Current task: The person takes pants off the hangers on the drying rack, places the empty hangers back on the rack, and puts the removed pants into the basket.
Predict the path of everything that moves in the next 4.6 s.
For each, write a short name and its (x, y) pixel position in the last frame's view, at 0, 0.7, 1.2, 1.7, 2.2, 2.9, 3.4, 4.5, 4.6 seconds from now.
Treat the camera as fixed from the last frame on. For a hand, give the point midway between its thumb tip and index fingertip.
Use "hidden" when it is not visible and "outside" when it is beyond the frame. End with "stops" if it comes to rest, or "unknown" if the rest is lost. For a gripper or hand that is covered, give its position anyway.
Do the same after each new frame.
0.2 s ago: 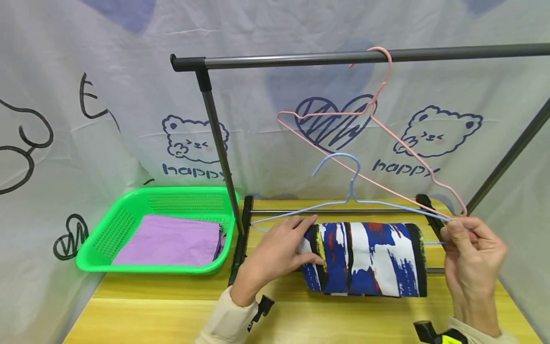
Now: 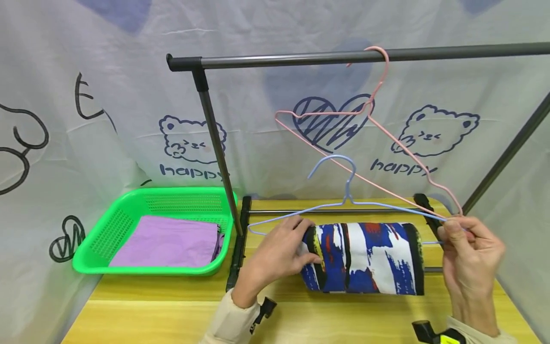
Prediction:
blue, white and red patterned pants: (363, 258) (356, 257) (345, 259) (339, 260) (337, 255) (338, 257) (335, 256) (281, 244) (275, 243)
light blue hanger: (348, 210) (349, 211) (343, 216) (335, 208) (320, 208) (313, 209) (312, 208) (333, 196) (332, 190)
left hand: (315, 237) (306, 229) (298, 229) (292, 227) (294, 226) (298, 227) (305, 229) (240, 221) (236, 221)
right hand: (435, 218) (428, 220) (417, 233) (402, 226) (381, 225) (375, 227) (375, 222) (397, 218) (398, 215)

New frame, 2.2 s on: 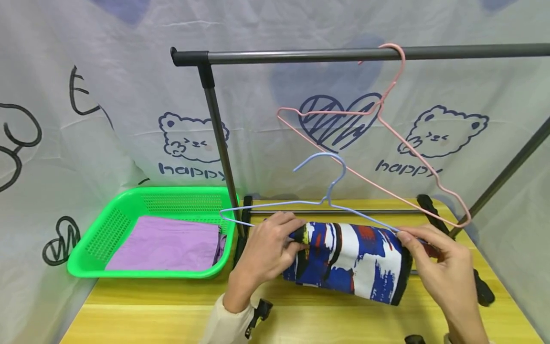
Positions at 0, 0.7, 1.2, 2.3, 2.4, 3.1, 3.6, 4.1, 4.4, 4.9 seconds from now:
blue, white and red patterned pants: (345, 260) (347, 262) (344, 260) (288, 249) (281, 248) (285, 251) (285, 248) (291, 249) (293, 250) (294, 255)
light blue hanger: (327, 210) (319, 211) (318, 209) (340, 198) (339, 192) (351, 130) (336, 139) stops
left hand: (300, 229) (305, 230) (312, 233) (245, 224) (241, 224) (247, 224) (247, 222) (253, 222) (255, 222) (257, 225)
right hand: (391, 229) (385, 232) (385, 226) (408, 222) (410, 219) (425, 170) (402, 173) (404, 182) (402, 195) (342, 220)

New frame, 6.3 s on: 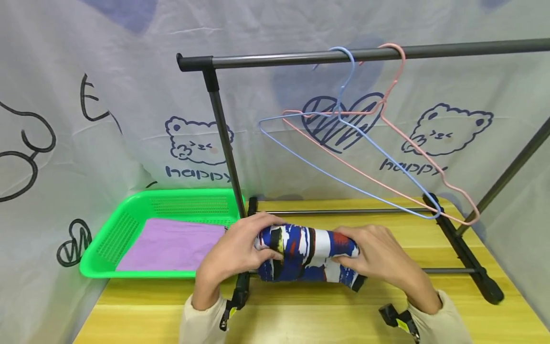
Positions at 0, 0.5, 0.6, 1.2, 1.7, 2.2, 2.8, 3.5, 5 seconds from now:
blue, white and red patterned pants: (309, 253) (310, 247) (307, 244) (273, 246) (215, 243) (183, 239) (167, 218) (169, 227) (175, 243)
left hand: (283, 236) (288, 243) (285, 242) (252, 244) (201, 244) (169, 242) (159, 219) (163, 230) (180, 233)
right hand: (327, 246) (326, 242) (325, 241) (299, 248) (246, 245) (212, 241) (189, 220) (183, 227) (190, 241)

